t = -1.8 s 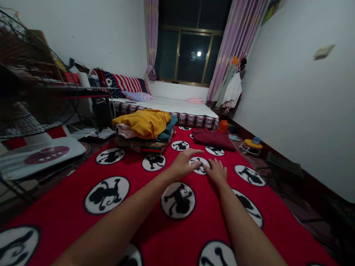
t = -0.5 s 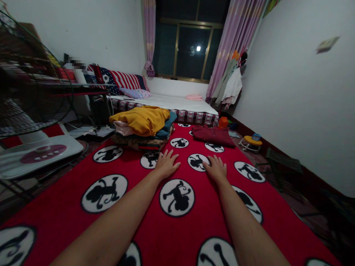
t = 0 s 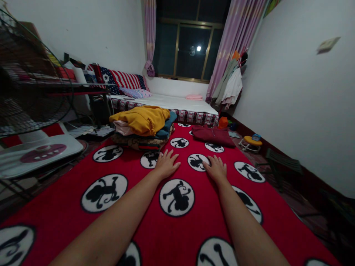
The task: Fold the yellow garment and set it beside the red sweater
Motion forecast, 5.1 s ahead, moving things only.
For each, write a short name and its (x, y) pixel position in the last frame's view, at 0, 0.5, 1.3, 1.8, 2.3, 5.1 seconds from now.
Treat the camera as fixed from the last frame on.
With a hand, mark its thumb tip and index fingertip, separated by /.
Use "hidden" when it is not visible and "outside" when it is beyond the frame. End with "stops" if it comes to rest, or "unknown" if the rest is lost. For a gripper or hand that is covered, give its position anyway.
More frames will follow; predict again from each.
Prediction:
yellow long-sleeved top: (144, 118) (144, 118) (144, 118) (144, 118) (144, 118) (205, 172)

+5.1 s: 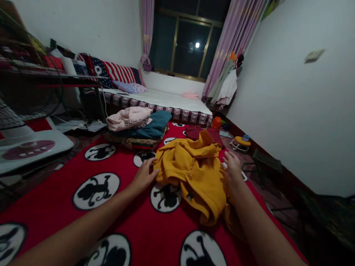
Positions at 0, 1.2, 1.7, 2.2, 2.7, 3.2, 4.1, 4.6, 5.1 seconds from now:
yellow long-sleeved top: (195, 170) (193, 181) (186, 202) (185, 202) (191, 195) (183, 205) (186, 203) (185, 192) (183, 191)
left hand: (161, 167)/(160, 158) (143, 189)/(141, 196) (173, 166)/(175, 158) (170, 165)/(171, 157) (171, 165)/(172, 161) (166, 160)/(167, 159) (189, 166)/(188, 161) (166, 132)/(163, 131) (167, 166)/(167, 154)
right hand: (224, 151)/(224, 150) (241, 203)/(231, 189) (229, 187)/(231, 178) (227, 187)/(225, 180) (230, 194)/(228, 186) (226, 187)/(225, 179) (220, 166)/(218, 157) (215, 145)/(218, 138) (211, 163)/(210, 156)

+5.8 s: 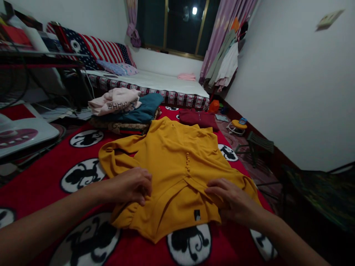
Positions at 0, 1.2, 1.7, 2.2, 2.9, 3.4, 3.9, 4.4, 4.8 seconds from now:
yellow long-sleeved top: (177, 168) (175, 176) (176, 179) (175, 173) (176, 170) (181, 190) (177, 149) (177, 150) (178, 139)
left hand: (148, 206)/(150, 199) (166, 136)/(164, 129) (159, 147)/(159, 138) (144, 179)/(153, 161) (132, 179)/(139, 181) (103, 193)/(116, 191) (141, 104)/(139, 100) (142, 175)/(147, 166) (151, 144)/(155, 142)
right hand: (218, 208)/(207, 195) (202, 146)/(203, 139) (210, 161)/(212, 151) (228, 220)/(216, 185) (216, 187)/(209, 184) (250, 189)/(239, 183) (232, 124)/(233, 124) (211, 185)/(206, 181) (211, 148)/(208, 147)

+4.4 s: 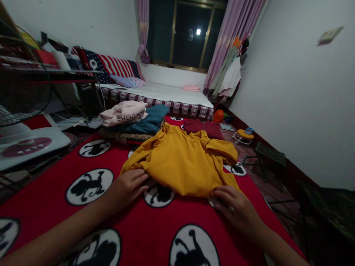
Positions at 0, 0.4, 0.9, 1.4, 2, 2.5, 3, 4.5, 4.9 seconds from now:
yellow long-sleeved top: (182, 163) (183, 150) (185, 147) (186, 147) (188, 148) (195, 162) (183, 193) (186, 181) (186, 178)
left hand: (146, 188)/(151, 179) (155, 155)/(160, 153) (155, 173)/(161, 168) (103, 157)/(106, 158) (160, 140)/(166, 137) unknown
right hand: (218, 203)/(213, 197) (217, 160)/(214, 160) (213, 174)/(210, 164) (230, 172)/(227, 157) (227, 161)/(223, 159) (261, 166)/(253, 167) (234, 192)/(232, 189) (206, 139)/(207, 133) (205, 137)/(204, 138)

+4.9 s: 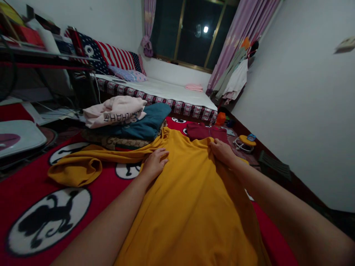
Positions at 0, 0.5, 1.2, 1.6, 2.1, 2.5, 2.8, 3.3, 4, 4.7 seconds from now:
yellow long-sleeved top: (187, 198) (188, 203) (185, 212) (183, 210) (183, 208) (184, 209) (187, 213) (185, 203) (182, 211) (190, 202)
left hand: (166, 159)/(169, 154) (167, 159)/(169, 153) (165, 167)/(168, 158) (152, 163)/(156, 159) (153, 161)/(156, 161) (150, 158)/(151, 161) (180, 163)/(181, 162) unknown
right hand: (212, 147)/(211, 147) (216, 146)/(213, 141) (239, 206)/(233, 202) (255, 214)/(247, 206) (240, 188)/(237, 181) (249, 189)/(243, 187) (224, 178)/(218, 173) (210, 169)/(211, 161) (215, 168)/(221, 161) (250, 226)/(241, 209)

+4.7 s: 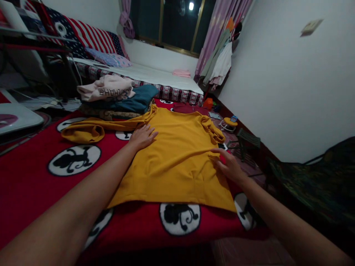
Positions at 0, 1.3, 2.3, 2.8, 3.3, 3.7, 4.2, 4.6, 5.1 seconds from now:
left hand: (156, 134)/(155, 130) (157, 137)/(156, 130) (162, 135)/(164, 134) (96, 115)/(95, 110) unknown
right hand: (214, 159)/(210, 151) (219, 201)/(224, 203) (174, 140)/(176, 131) (168, 141)/(169, 136) (171, 136)/(171, 133) (170, 141)/(171, 150) (172, 137)/(169, 135) (164, 120)/(167, 114) (169, 103)/(172, 107)

